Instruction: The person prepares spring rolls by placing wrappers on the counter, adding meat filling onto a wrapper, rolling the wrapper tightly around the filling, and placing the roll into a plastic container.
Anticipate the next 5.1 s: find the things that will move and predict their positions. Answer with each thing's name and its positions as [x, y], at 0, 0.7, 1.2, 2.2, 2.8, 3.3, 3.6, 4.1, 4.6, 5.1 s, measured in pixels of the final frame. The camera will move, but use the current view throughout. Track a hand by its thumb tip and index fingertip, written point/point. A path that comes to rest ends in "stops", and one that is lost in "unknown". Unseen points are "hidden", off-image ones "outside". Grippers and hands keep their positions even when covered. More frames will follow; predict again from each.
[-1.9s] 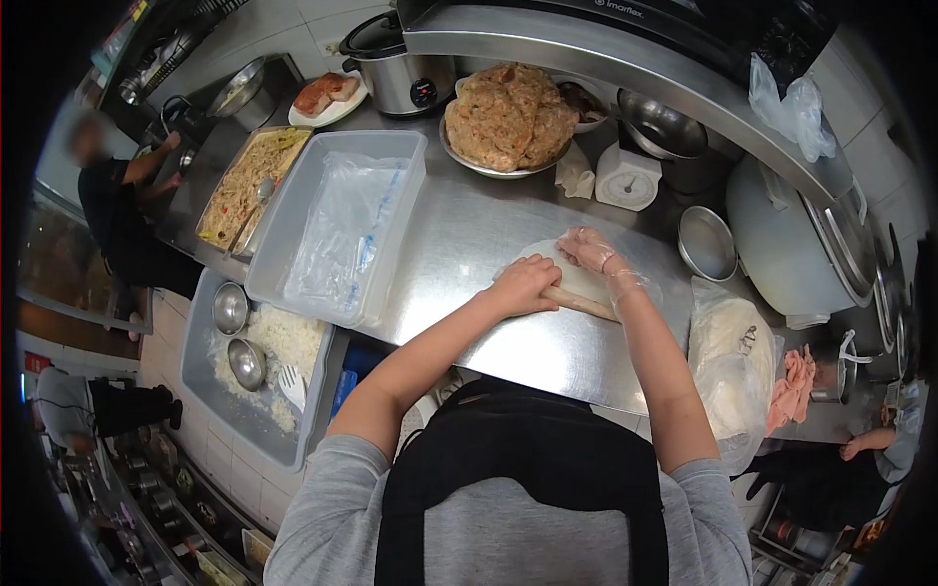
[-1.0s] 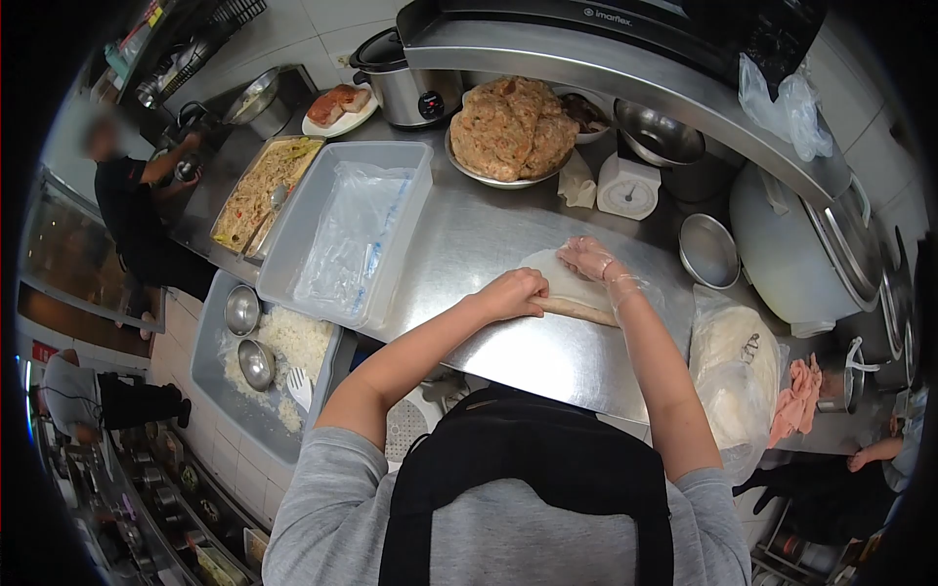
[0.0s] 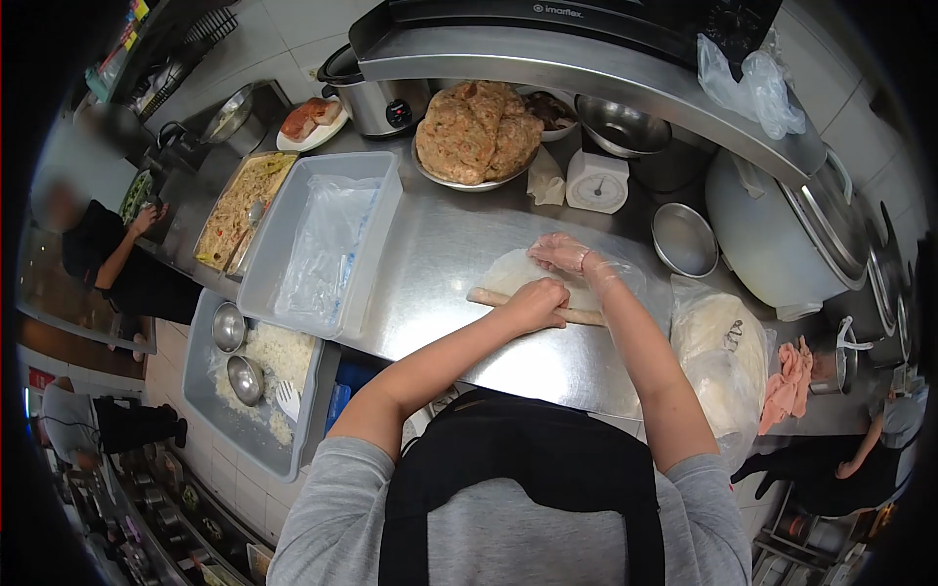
left hand: [563, 327]/[561, 307] [609, 337]/[605, 315] [507, 320]/[505, 300] [562, 330]/[557, 309] [512, 316]/[501, 296] [503, 320]/[499, 301] [511, 322]/[505, 301] [523, 327]/[514, 308] [498, 311]/[494, 303] [533, 341]/[551, 312]
right hand: [529, 254]/[535, 260] [529, 252]/[535, 261] [530, 252]/[532, 261] [528, 251]/[531, 260] [529, 251]/[536, 261] [529, 253]/[534, 261] [539, 300]/[540, 289] [552, 329]/[562, 310] [584, 314]/[591, 310] [575, 297]/[580, 292]

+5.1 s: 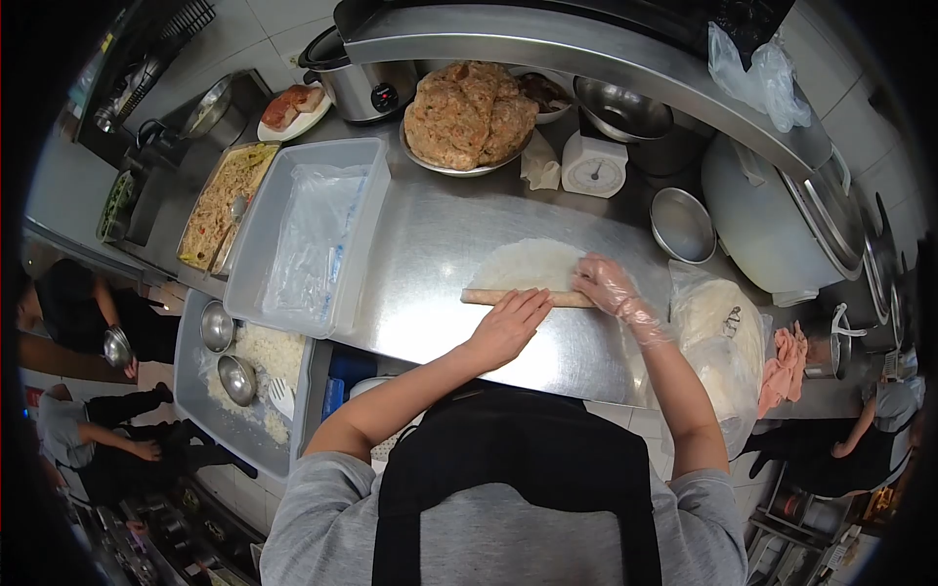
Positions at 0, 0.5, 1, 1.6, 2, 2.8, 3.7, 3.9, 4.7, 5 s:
spring roll (white wrapper with meat filling): [533, 297] [527, 298] [528, 297] [537, 285] [541, 274] hidden [533, 301] [534, 300] [526, 300] [525, 299]
left hand: [533, 331]/[550, 301] [531, 334]/[547, 305] [531, 327]/[548, 300] [525, 287]/[545, 274] [530, 281]/[544, 265] unknown
right hand: [574, 285]/[579, 280] [536, 286]/[533, 278] [532, 270]/[528, 258] [561, 287]/[561, 283] [561, 284]/[560, 274] [673, 227]/[688, 220] [580, 296]/[587, 275] [555, 276]/[570, 259] [530, 271]/[549, 261] [536, 272]/[550, 259]

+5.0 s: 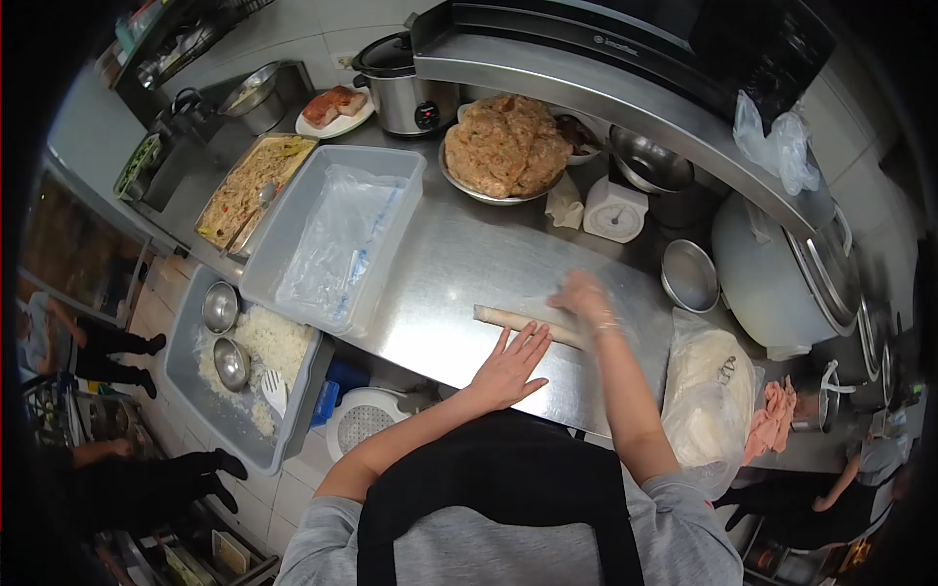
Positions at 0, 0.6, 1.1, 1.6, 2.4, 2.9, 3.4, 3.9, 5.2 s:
right hand: [550, 304]/[564, 294] [558, 324]/[573, 308] [688, 289]/[701, 287] [591, 333]/[605, 324] [585, 296]/[602, 292] [683, 273]/[700, 271] [666, 270]/[684, 272] [524, 307]/[538, 294] [577, 326]/[581, 324]

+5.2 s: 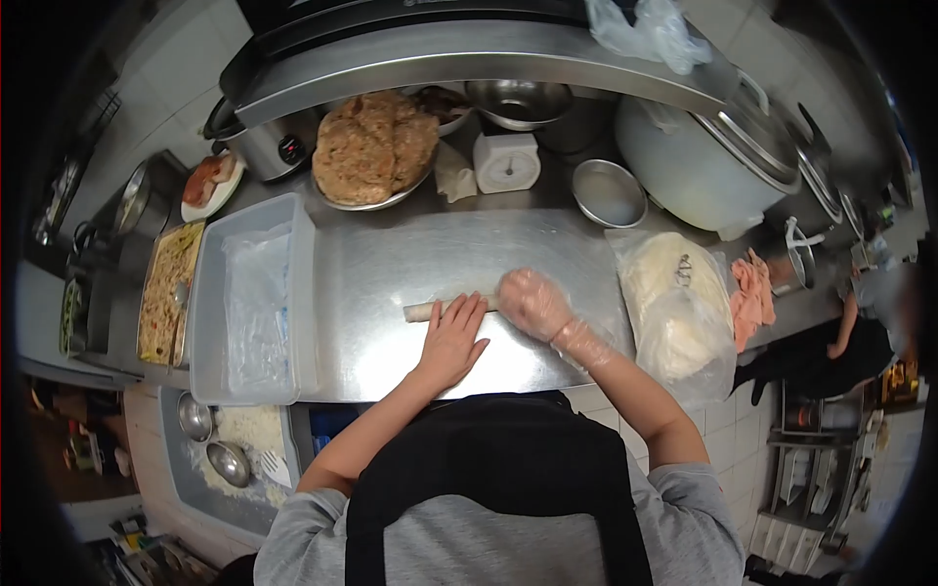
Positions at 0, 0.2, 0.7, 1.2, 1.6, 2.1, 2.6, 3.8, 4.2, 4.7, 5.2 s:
spring roll (white wrapper with meat filling): [481, 303] [478, 296] [480, 297] [480, 301] [475, 303] [483, 291] [484, 278] [482, 277] [526, 244] [550, 290] [553, 278]
left hand: [486, 341]/[482, 301] [481, 326]/[480, 289] [488, 336]/[484, 293] [499, 349]/[494, 302] [499, 349]/[493, 305] [488, 313]/[490, 283] [472, 292]/[486, 273] [546, 286]/[537, 257] [566, 253]/[553, 233] [596, 263]/[596, 264] [605, 237]/[594, 248]
right hand: [509, 294]/[512, 290] [503, 299]/[502, 299] [607, 202]/[623, 186] [515, 257]/[533, 246] [480, 281]/[493, 262] [506, 295]/[503, 286] [501, 281]/[499, 277] [617, 313]/[618, 301] [598, 305]/[600, 273] [571, 276]/[566, 237] [570, 276]/[579, 236]

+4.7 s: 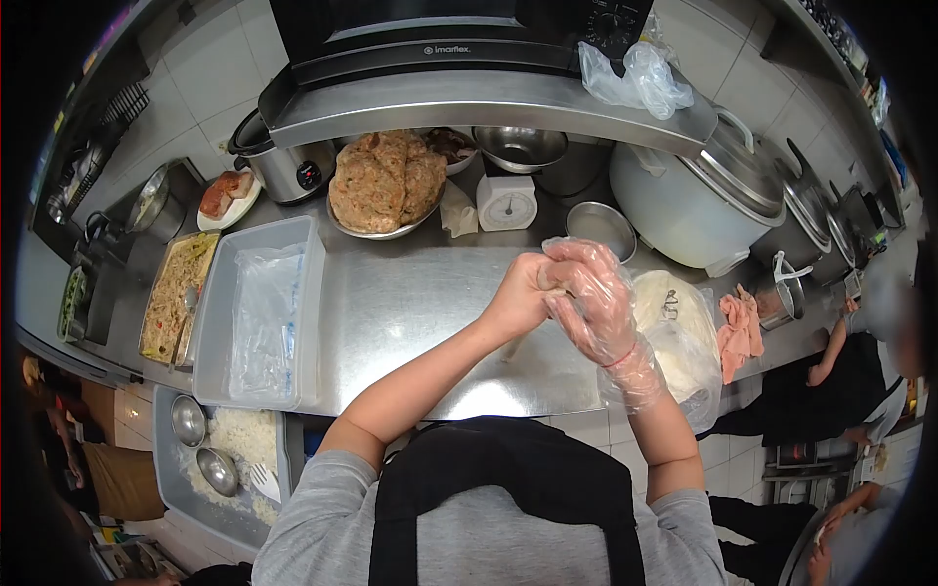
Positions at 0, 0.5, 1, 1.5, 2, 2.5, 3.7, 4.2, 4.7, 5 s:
spring roll (white wrapper with meat filling): [536, 311] [540, 300] [550, 308] [542, 275] [447, 285] [425, 309] [329, 326] [360, 328] [363, 351] [354, 347]
left hand: [579, 288]/[579, 289] [587, 266]/[577, 275] [591, 297]/[579, 300] [579, 275]/[564, 224] [491, 286]/[464, 296] [459, 306]/[453, 309] [365, 341]/[341, 344] [403, 335]/[397, 335] [413, 337]/[415, 338] [375, 324]/[356, 322]
right hand: [555, 298]/[551, 263] [554, 297]/[562, 263] [590, 312]/[578, 275] [536, 300]/[530, 280] [497, 315]/[489, 274] [427, 325]/[430, 301] [375, 349]/[361, 316] [370, 351]/[354, 321] [371, 361]/[373, 326] [407, 342]/[390, 312]

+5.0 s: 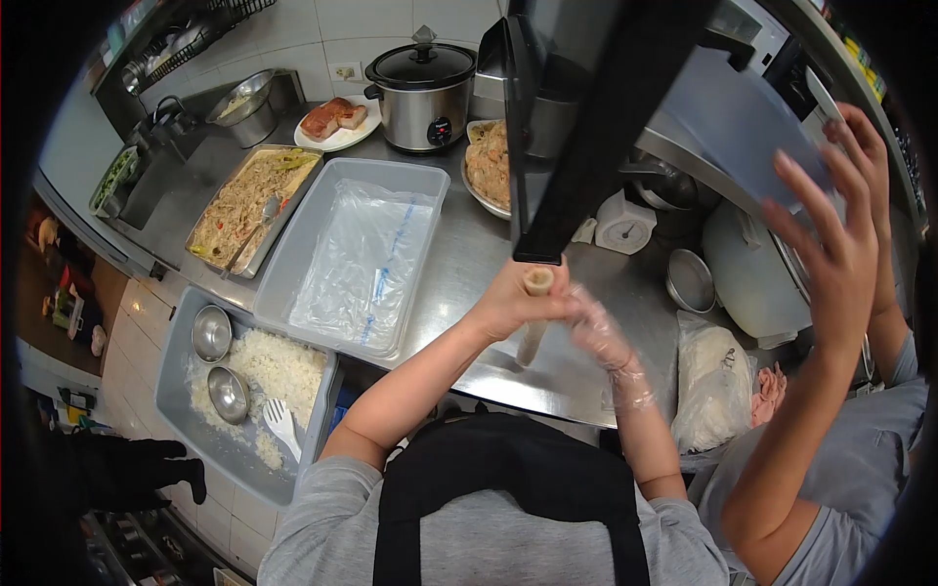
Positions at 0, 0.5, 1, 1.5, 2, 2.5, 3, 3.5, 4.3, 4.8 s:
spring roll (white wrapper with meat filling): [535, 315] [533, 344] [545, 290] [550, 300] [543, 327] [567, 314] [564, 306] [553, 314] [535, 327] [459, 254]
left hand: [569, 300]/[545, 292] [519, 352]/[540, 353] [574, 296]/[577, 290] [570, 302]/[571, 301] [585, 327]/[577, 323] [605, 304]/[607, 256] [590, 321]/[591, 318] [582, 326]/[588, 310] [589, 327]/[592, 317] [357, 185]/[414, 170]
right hand: [579, 326]/[553, 292] [584, 304]/[572, 296] [571, 339]/[573, 306] [547, 318]/[555, 282] [573, 336]/[568, 299] [557, 330]/[545, 313] [584, 347]/[587, 308] [559, 327]/[558, 298] [555, 339]/[558, 306] [492, 296]/[474, 268]

